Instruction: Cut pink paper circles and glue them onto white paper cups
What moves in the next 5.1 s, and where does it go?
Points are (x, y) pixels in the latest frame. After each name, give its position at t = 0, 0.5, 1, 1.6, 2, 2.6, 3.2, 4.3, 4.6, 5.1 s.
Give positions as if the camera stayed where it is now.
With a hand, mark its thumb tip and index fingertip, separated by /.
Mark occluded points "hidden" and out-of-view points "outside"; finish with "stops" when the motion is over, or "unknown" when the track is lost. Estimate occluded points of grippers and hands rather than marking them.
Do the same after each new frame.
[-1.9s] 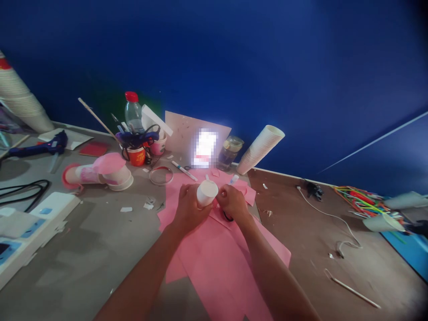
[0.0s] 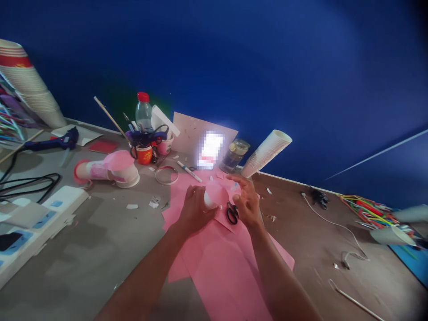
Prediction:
pink paper circle: (219, 190) (220, 192) (219, 196) (218, 197) (217, 197) stops
right hand: (234, 195)/(232, 180) (217, 202)/(216, 180) (213, 204)/(212, 185) (211, 204)/(210, 186) (210, 205)/(210, 187) (209, 206)/(209, 188) (208, 208)/(208, 186) (213, 202)/(212, 183) (211, 203)/(210, 186) (210, 203)/(209, 187)

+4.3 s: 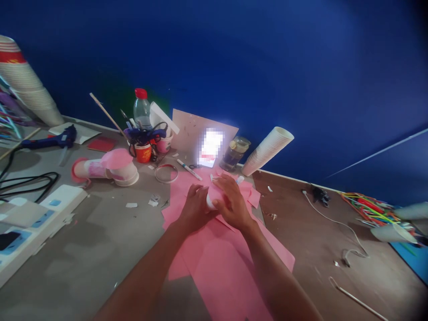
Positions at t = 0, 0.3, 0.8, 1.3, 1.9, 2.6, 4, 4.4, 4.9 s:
left hand: (217, 210)/(213, 190) (216, 209)/(213, 194) (214, 208)/(212, 193) (215, 209)/(212, 197) (216, 209)/(211, 205) stops

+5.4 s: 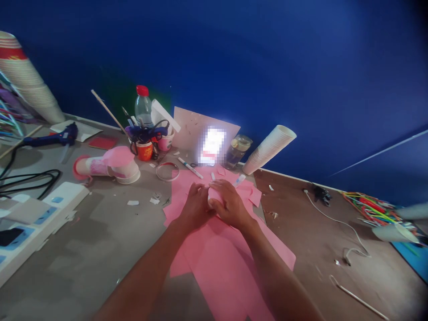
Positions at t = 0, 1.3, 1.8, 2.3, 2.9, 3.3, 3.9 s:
white paper cup: (211, 201) (212, 199) (202, 183) (206, 188) (217, 182) (215, 183) (206, 178)
pink paper circle: (215, 193) (217, 191) (197, 173) (205, 172) (216, 167) (214, 168) (207, 164)
left hand: (215, 207)/(212, 204) (218, 206)/(214, 191) (208, 185)/(205, 178) (194, 181)/(207, 183) (216, 197)/(210, 180) (211, 194)/(210, 184) (204, 186)/(203, 184)
right hand: (211, 200)/(208, 186) (231, 193)/(232, 168) (228, 191)/(223, 180) (215, 197)/(217, 181) (221, 191)/(219, 183) (219, 191)/(216, 185) (219, 194)/(219, 179)

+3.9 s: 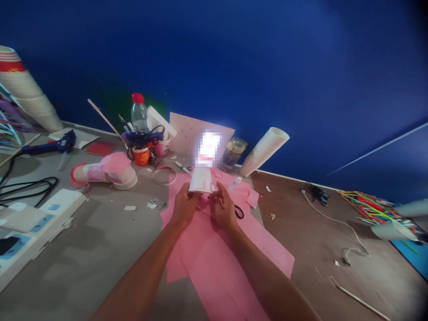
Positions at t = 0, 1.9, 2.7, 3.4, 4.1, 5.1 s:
white paper cup: (202, 181) (166, 185) (115, 208) (120, 208) stops
pink paper circle: (203, 168) (169, 174) (110, 196) (115, 196) stops
left hand: (200, 190)/(199, 187) (206, 198)/(203, 190) (206, 209)/(204, 203) (202, 203)/(204, 196) (202, 204)/(200, 197) (202, 204)/(200, 199)
right hand: (215, 197)/(215, 182) (168, 189)/(173, 173) (116, 213)/(126, 201) (227, 196)/(225, 189) (232, 201)/(231, 187) (224, 202)/(225, 194)

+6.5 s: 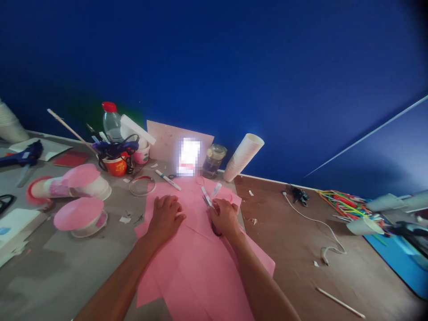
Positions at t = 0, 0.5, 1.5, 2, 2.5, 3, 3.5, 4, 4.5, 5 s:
blue and white glue stick: (217, 190) (217, 188) (186, 201) (162, 201) (179, 222) (176, 214) (183, 203) (186, 205) (181, 201) (181, 202)
clear glue stick cap: (139, 219) (139, 219) (139, 219) (139, 219) (163, 207) (186, 195) (207, 183) (199, 187) (193, 189) (187, 192)
left hand: (182, 213)/(180, 213) (184, 212)/(180, 213) (185, 211)/(190, 198) (170, 202)/(170, 199) (187, 222)/(187, 212) (183, 215)/(185, 209) (186, 209)/(181, 216) (188, 211)/(185, 216) (184, 206)/(182, 210) (185, 207)/(181, 201)
right hand: (212, 207)/(212, 202) (215, 193)/(216, 193) (184, 207)/(183, 205) (183, 199)/(181, 192) (129, 227)/(125, 210) (167, 185)/(170, 180) (212, 174)/(203, 184) (203, 177)/(196, 186) (196, 184)/(193, 188) (183, 192)/(185, 195)

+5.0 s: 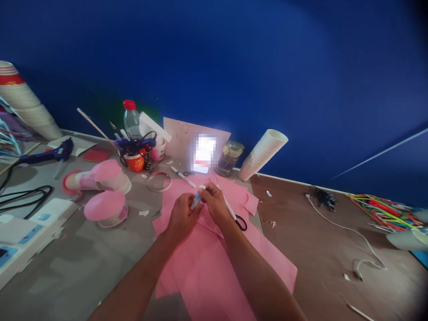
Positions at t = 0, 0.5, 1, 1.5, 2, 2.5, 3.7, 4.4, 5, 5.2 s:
clear glue stick cap: (202, 189) (204, 188) (209, 185) (208, 184) (208, 184) (207, 185) (207, 185) (207, 184) (210, 185) (211, 186)
left hand: (200, 204)/(196, 199) (201, 204)/(198, 200) (198, 202)/(199, 201) (197, 200)/(199, 201) (197, 201)/(200, 200) (198, 201)/(195, 196) (196, 202)/(195, 204) (197, 202)/(196, 203) (193, 199)/(192, 193) (193, 199)/(193, 190)
right hand: (199, 189)/(201, 192) (202, 188)/(203, 190) (207, 184)/(208, 188) (207, 184)/(207, 186) (207, 184)/(206, 185) (206, 185)/(205, 186) (206, 184)/(204, 186) (206, 184)/(203, 185) (208, 190)/(207, 183) (210, 190)/(212, 182)

